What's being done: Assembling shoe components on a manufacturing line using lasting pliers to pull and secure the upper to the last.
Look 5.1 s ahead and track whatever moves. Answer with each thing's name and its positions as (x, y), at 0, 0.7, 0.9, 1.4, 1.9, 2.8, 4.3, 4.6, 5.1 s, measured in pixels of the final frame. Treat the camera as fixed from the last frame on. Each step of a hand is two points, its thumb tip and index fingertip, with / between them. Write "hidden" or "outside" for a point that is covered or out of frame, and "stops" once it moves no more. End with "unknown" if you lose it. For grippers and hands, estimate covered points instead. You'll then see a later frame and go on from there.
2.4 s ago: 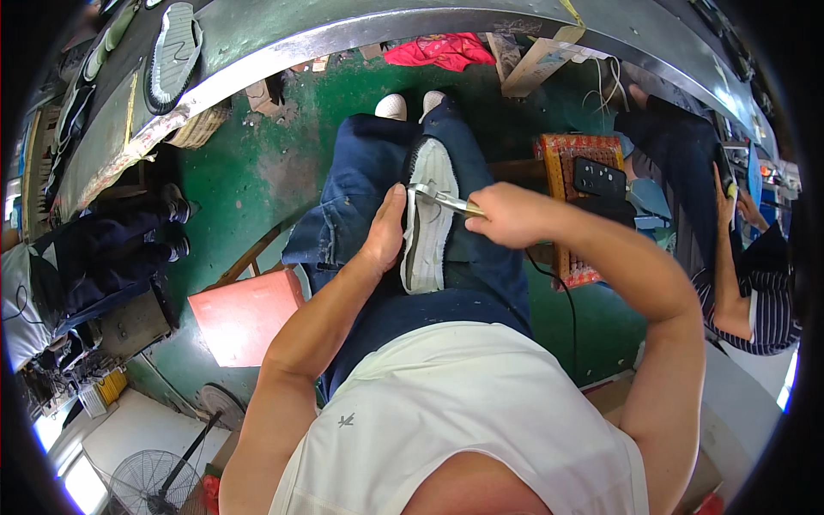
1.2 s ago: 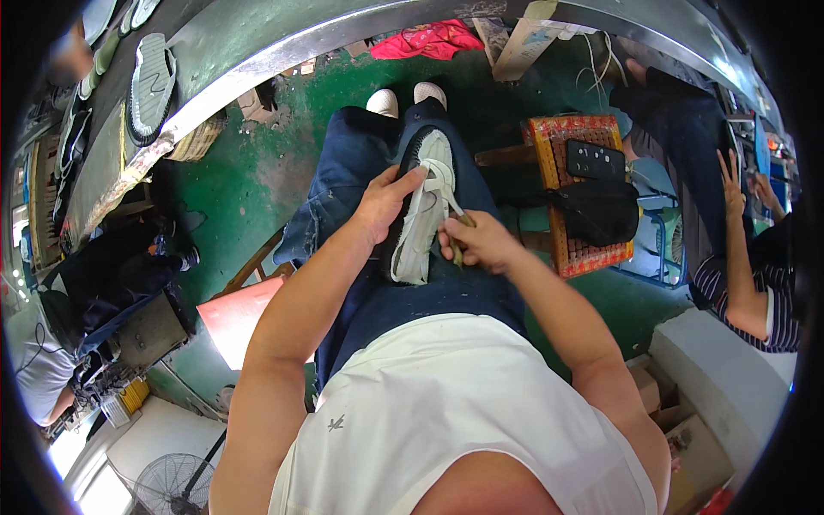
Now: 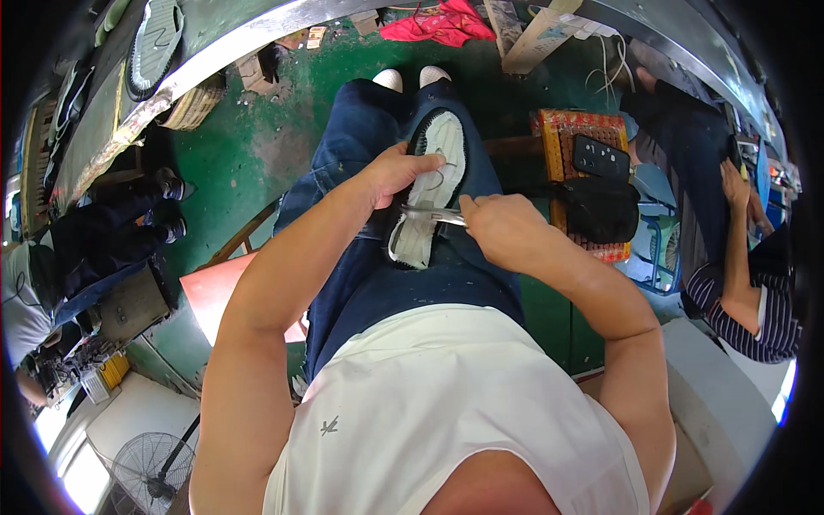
metal lasting pliers: (440, 215) (438, 211) (454, 230) (462, 182) (456, 222) (502, 153) (499, 120) (503, 125) (491, 122)
black shoe on last, white insole: (426, 189) (424, 187) (427, 188) (435, 186) (432, 182) outside outside stops
left hand: (446, 159)/(437, 152) (440, 155)/(429, 149) (440, 164)/(428, 152) (436, 207)/(397, 160) (415, 230)/(393, 172) outside unknown
right hand: (467, 232)/(470, 214) (462, 230)/(466, 221) (473, 245)/(476, 233) (461, 222)/(475, 225) (471, 243)/(485, 244) (507, 159)/(500, 178) (504, 127)/(492, 144) (504, 133)/(493, 150) (499, 117)/(490, 131)

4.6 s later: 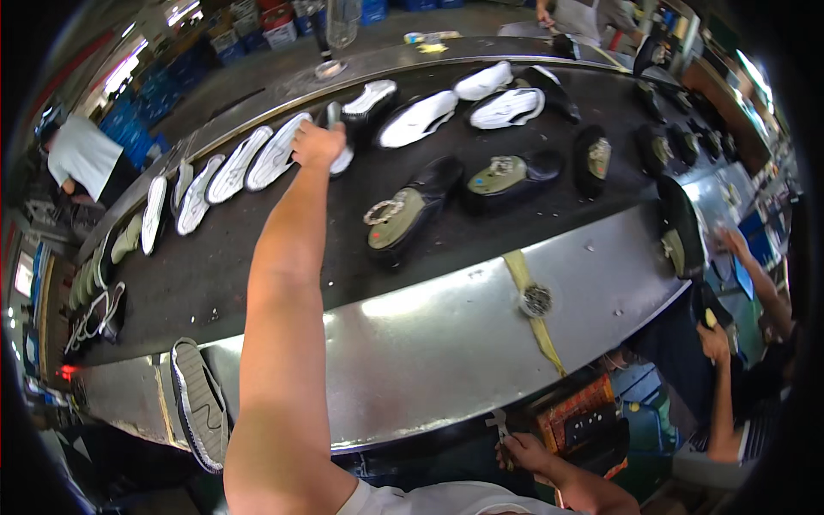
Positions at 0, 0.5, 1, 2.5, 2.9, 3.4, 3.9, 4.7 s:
metal lasting pliers: (502, 431) (492, 436) (482, 440) outside (452, 495) (460, 504) (478, 472) (495, 489)
black shoe on last, white insole: (336, 139) (291, 156) (261, 273) outside outside outside (450, 511) (449, 496)
black shoe on last, white insole: (276, 152) (266, 145) (223, 257) (223, 426) stops
left hand: (339, 124)/(303, 125) (275, 173)/(246, 170) (228, 278)/(200, 287) (405, 505)/(400, 477) (410, 495)/(409, 473) (414, 489)/(411, 470) (430, 511)/(441, 473) outside/(423, 484)
right hand: (504, 441)/(497, 453) (498, 428)/(492, 438) (487, 446)/(480, 457) outside (463, 514)/(463, 506) outside (462, 505)/(470, 488) (501, 509)/(500, 497)

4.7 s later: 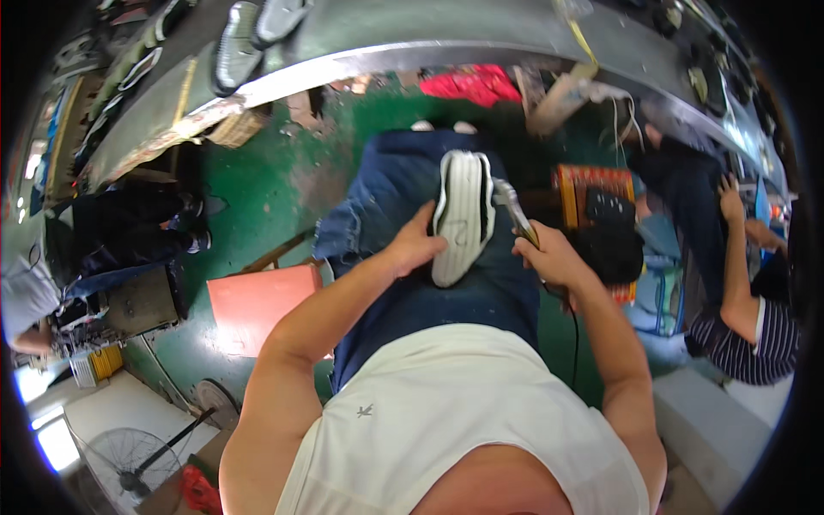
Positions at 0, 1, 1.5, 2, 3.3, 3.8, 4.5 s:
metal lasting pliers: (518, 216) (478, 202) (474, 191) (514, 218) (478, 229) (485, 211) (472, 228)
left hand: (442, 243)/(436, 203) (442, 214)/(433, 188) (453, 233)/(458, 201) (435, 262)/(435, 201) (437, 205)/(453, 198) (435, 185)/(459, 194) (445, 189)/(447, 181)
right hand: (518, 248)/(517, 238) (500, 222)/(503, 209) (485, 210)/(499, 213) (510, 242)/(512, 248) (494, 253)/(501, 246) (495, 236)/(497, 228) (467, 248)/(479, 256)

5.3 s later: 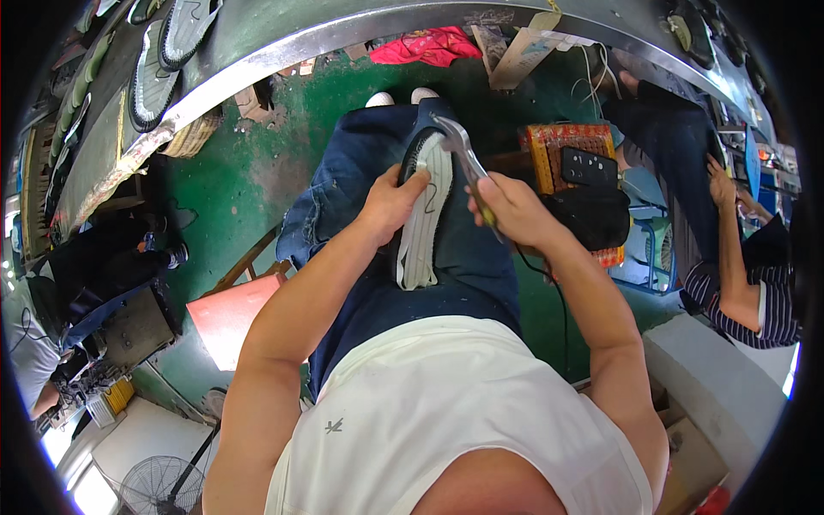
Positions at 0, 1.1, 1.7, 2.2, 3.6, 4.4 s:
metal lasting pliers: (470, 167) (430, 241) (445, 262) (477, 248) (473, 170) (479, 187)
black shoe on last, white insole: (422, 209) (419, 215) (421, 209) (423, 211) outside outside
black shoe on last, white insole: (188, 28) (188, 28) (188, 28) (188, 28) (188, 28) (299, 116)
left hand: (424, 174)/(425, 175) (426, 195)/(422, 183) (427, 211)/(411, 177) (422, 245)/(387, 198) outside (284, 64)/(276, 24)
right hand: (476, 186)/(473, 204) (463, 260)/(465, 249) (478, 275)/(480, 266) (488, 286)/(499, 290) (481, 170)/(467, 193) (471, 224)/(466, 211)

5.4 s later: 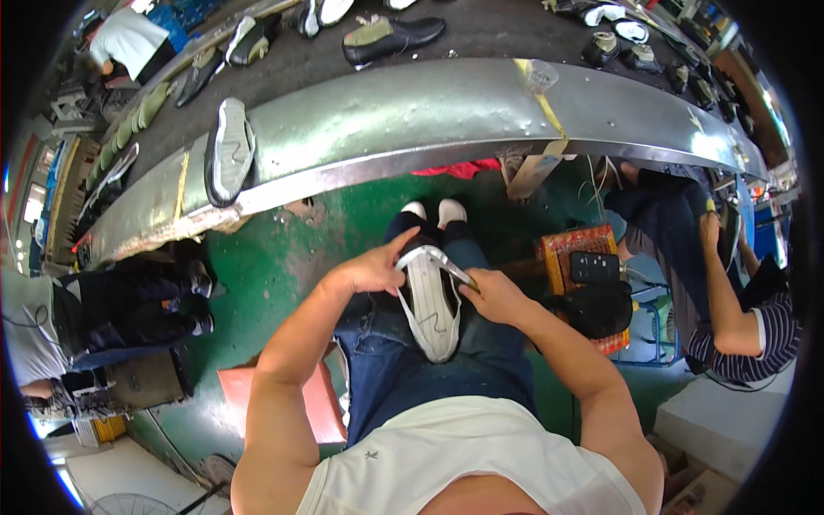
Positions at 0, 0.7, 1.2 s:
metal lasting pliers: (453, 269) (480, 368) (480, 368)
black shoe on last, white insole: (430, 299) (438, 271) (450, 323)
left hand: (402, 282)/(416, 232) (434, 290)/(417, 233) (436, 305)/(456, 293)
right hand: (465, 287)/(466, 277) (490, 322)/(475, 331) (468, 306)/(452, 324)

